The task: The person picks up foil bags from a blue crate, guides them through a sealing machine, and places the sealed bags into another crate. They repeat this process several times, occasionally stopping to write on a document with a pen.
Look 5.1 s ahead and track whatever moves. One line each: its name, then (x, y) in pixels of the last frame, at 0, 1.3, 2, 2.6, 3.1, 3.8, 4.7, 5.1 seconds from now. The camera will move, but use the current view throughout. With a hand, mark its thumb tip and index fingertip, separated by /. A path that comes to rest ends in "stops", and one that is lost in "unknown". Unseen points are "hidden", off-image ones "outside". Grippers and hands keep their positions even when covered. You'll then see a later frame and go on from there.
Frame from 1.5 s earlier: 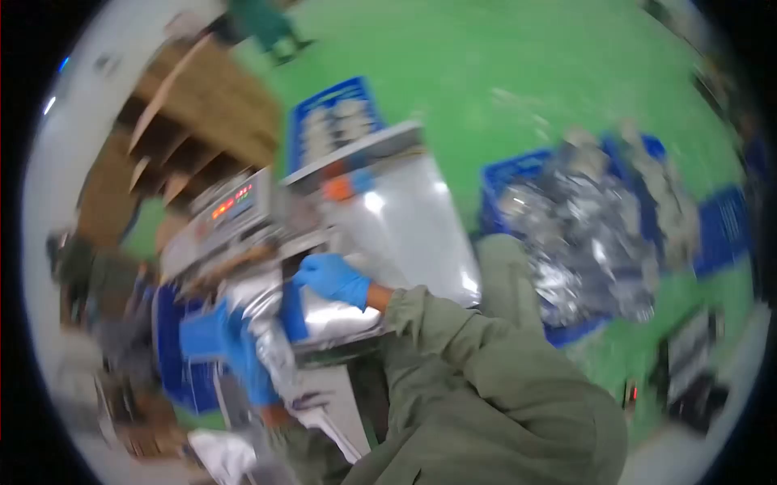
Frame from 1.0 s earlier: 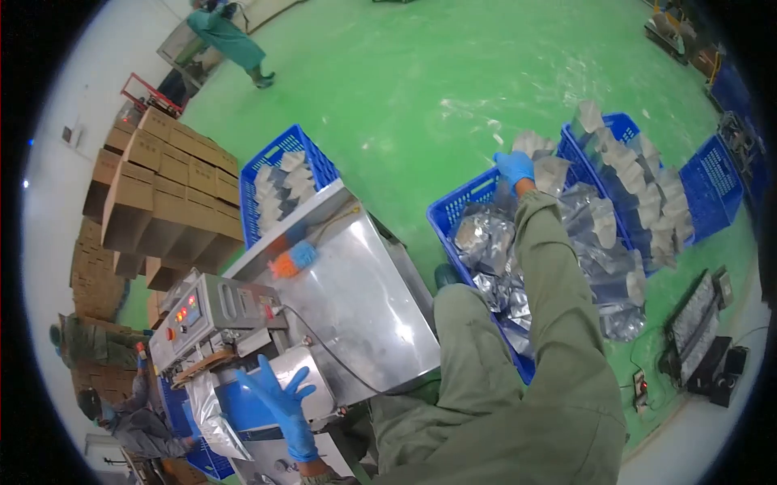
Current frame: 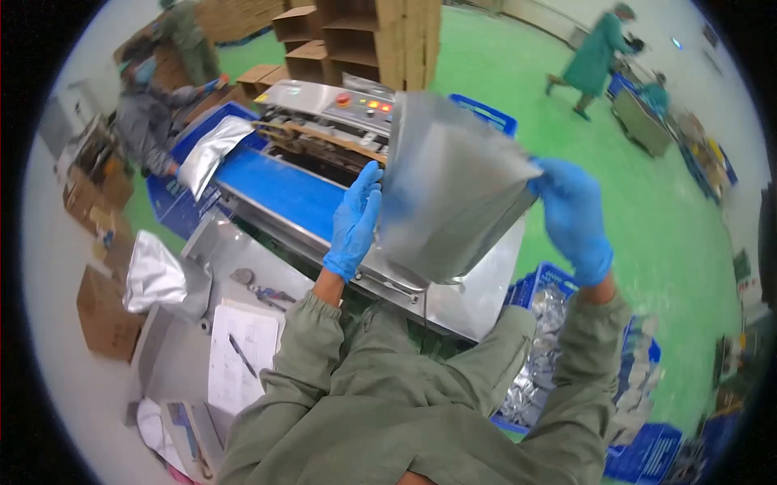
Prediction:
silver foil bag: (449, 192) (403, 246) (314, 198) (200, 159) stops
silver foil bag: hidden hidden hidden (585, 334) (587, 316) (388, 216) (420, 240) (396, 240)
left hand: (380, 192)/(375, 168) (374, 191)/(369, 204) (365, 204)/(362, 198) (447, 265)/(449, 262) (416, 269)/(412, 264) (336, 190)/(343, 183) (389, 185)/(385, 200) (372, 186)/(366, 197)
right hand: (540, 184)/(532, 164) (459, 232)/(454, 241) (416, 225)/(408, 231) (590, 317)/(594, 308) (632, 284)/(631, 282) (475, 204)/(460, 189) (484, 232)/(480, 246) (456, 228)/(452, 240)

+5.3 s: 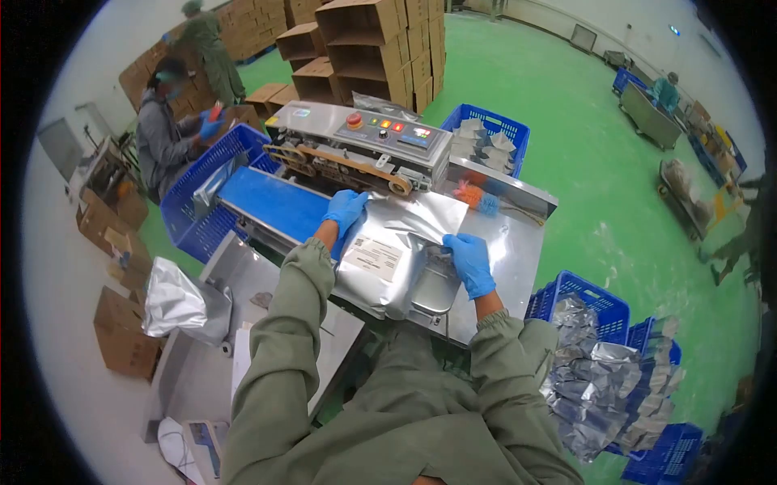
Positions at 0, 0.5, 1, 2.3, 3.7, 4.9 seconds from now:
silver foil bag: (395, 250) (381, 221) (232, 181) (232, 181) (232, 181) hidden
silver foil bag: hidden (631, 354) (625, 360) (376, 279) (392, 250) (218, 184)
silver foil bag: hidden hidden hidden (611, 361) (611, 361) (624, 352)
left hand: (367, 195)/(362, 206) (402, 258)/(408, 255) (466, 290)/(465, 289) (385, 222)/(386, 216) (351, 199)/(347, 209) (500, 293)/(507, 293)
right hand: (448, 238)/(446, 246) (461, 258)/(456, 260) (619, 367)/(618, 370) (493, 258)/(503, 246) (435, 239)/(431, 246) (617, 358)/(616, 360)

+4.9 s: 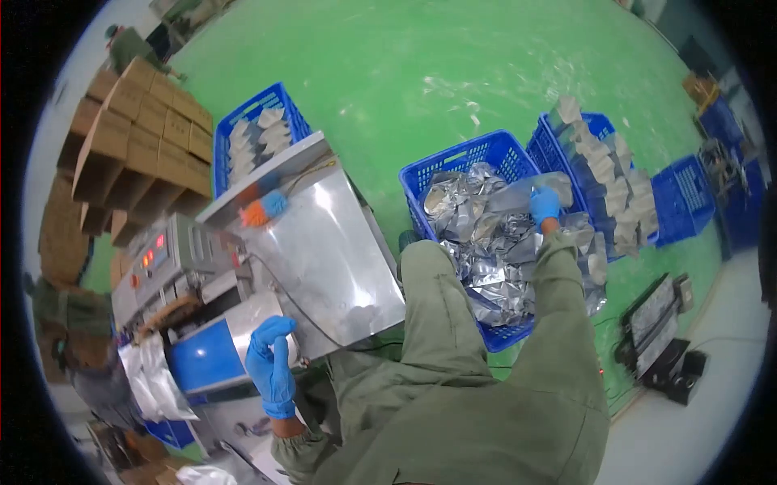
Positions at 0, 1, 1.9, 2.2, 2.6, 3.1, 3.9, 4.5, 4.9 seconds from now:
silver foil bag: (528, 196) (148, 455) (207, 394) (222, 378) (211, 363) (186, 374) (129, 456) stops
silver foil bag: hidden hidden hidden hidden hidden (565, 261) (489, 274) (212, 320) (224, 293)
left hand: (281, 338)/(287, 330) (182, 390)/(176, 375) (202, 318)/(209, 320) (200, 322)/(207, 327) (175, 335)/(177, 336) (229, 380)/(234, 366) (257, 376)/(256, 373) (177, 385)/(174, 365) (158, 370)/(164, 368)
right hand: (536, 192)/(537, 193) (191, 347)/(174, 348) (277, 298)/(280, 301) (259, 304)/(267, 306) (225, 322)/(235, 326) (393, 273)/(388, 266) (540, 249)/(535, 248) (194, 339)/(169, 333) (224, 344)/(222, 342)

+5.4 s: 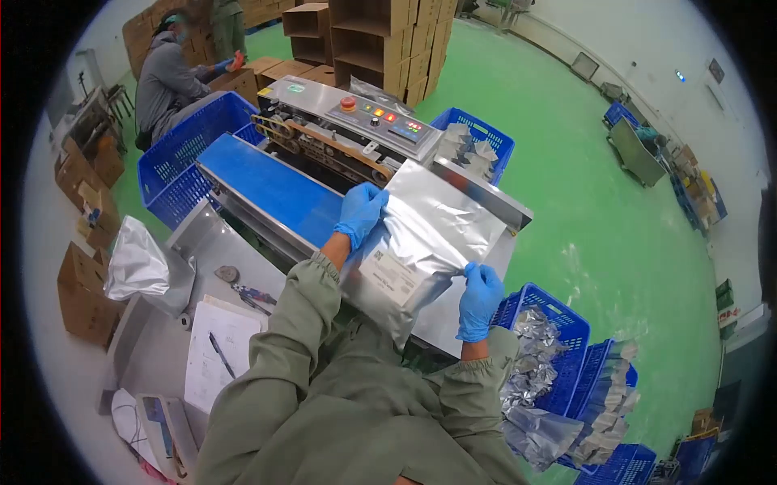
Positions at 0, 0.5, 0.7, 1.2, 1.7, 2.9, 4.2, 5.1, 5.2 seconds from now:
silver foil bag: (416, 249) (372, 250) (340, 231) (269, 179) (215, 159) (215, 159) (215, 159) hidden hidden
silver foil bag: (543, 433) (543, 433) (543, 433) (543, 433) (553, 424) (431, 249) (354, 231) (226, 160) (226, 160)
left hand: (388, 194)/(382, 203) (357, 187)/(349, 196) (328, 177)/(324, 181) (376, 264)/(379, 264) (451, 310)/(451, 307) (402, 213)/(402, 210) (328, 172)/(323, 172) (441, 284)/(442, 285) (449, 292)/(452, 291)
right hand: (478, 265)/(471, 275) (432, 250)/(428, 256) (405, 232)/(400, 241) (483, 308)/(475, 306) (552, 428)/(550, 433) (472, 269)/(480, 254) (405, 227)/(402, 235) (528, 457)/(531, 453) (526, 450)/(523, 449)

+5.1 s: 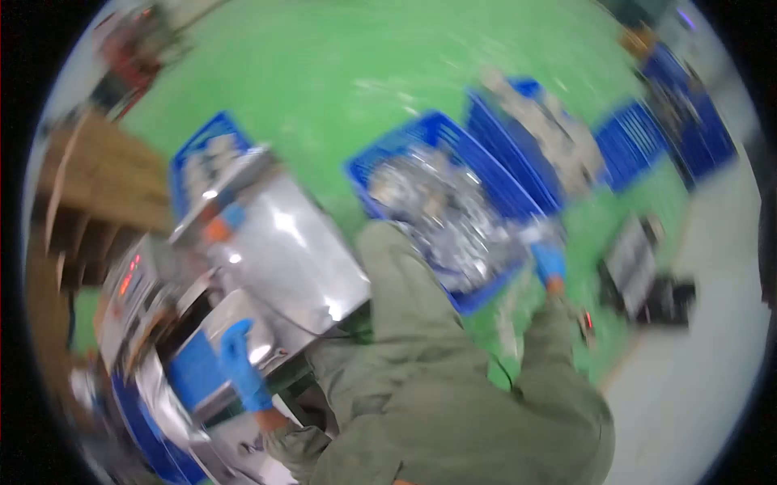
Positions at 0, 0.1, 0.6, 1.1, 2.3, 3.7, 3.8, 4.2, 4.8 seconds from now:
silver foil bag: (534, 236) (519, 241) (393, 301) (152, 406) (232, 340) (156, 417) stops
left hand: (239, 334)/(246, 328) (247, 332)/(251, 324) (236, 361)/(240, 353) (159, 395)/(147, 374) (188, 332)/(196, 339) (258, 314)/(259, 309) (267, 309)/(267, 305) (278, 317)/(277, 316) (281, 321)/(280, 312)
right hand: (538, 252)/(537, 246) (530, 248)/(527, 249) (499, 234)/(509, 233) (165, 345)/(157, 344) (232, 284)/(244, 291) (425, 212)/(430, 212) (413, 223)/(421, 225) (419, 234)/(419, 245) (417, 244)/(419, 245)

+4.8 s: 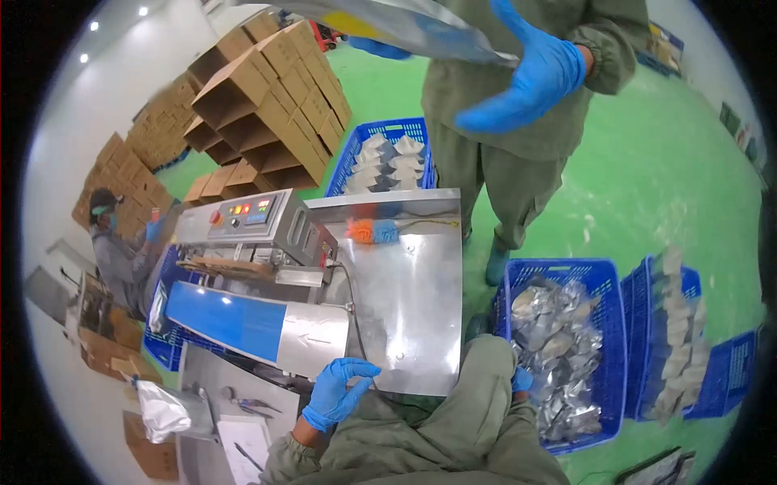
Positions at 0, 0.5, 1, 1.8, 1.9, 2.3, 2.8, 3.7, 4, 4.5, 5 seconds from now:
silver foil bag: (527, 386) (544, 373) (554, 394) (263, 399) (179, 407) (195, 391) (197, 356) (291, 356) (282, 347) (238, 330) (229, 330)
left hand: (366, 379)/(372, 372) (345, 391)/(348, 383) (337, 406)/(336, 397) (250, 394)/(231, 344) (225, 378)/(214, 336) (224, 342)/(230, 329) (211, 324)/(216, 318) (270, 303)/(274, 311) (261, 295)/(266, 304) (206, 304)/(203, 294) (271, 355)/(276, 349)
right hand: (511, 369)/(512, 371) (520, 370)/(524, 372) (532, 378)/(535, 376) (368, 361)/(378, 314) (271, 347)/(269, 334) (239, 314)/(243, 332) (269, 344)/(274, 343) (359, 312)/(364, 328) (334, 307)/(340, 321) (275, 309)/(281, 312) (513, 325)/(514, 325)

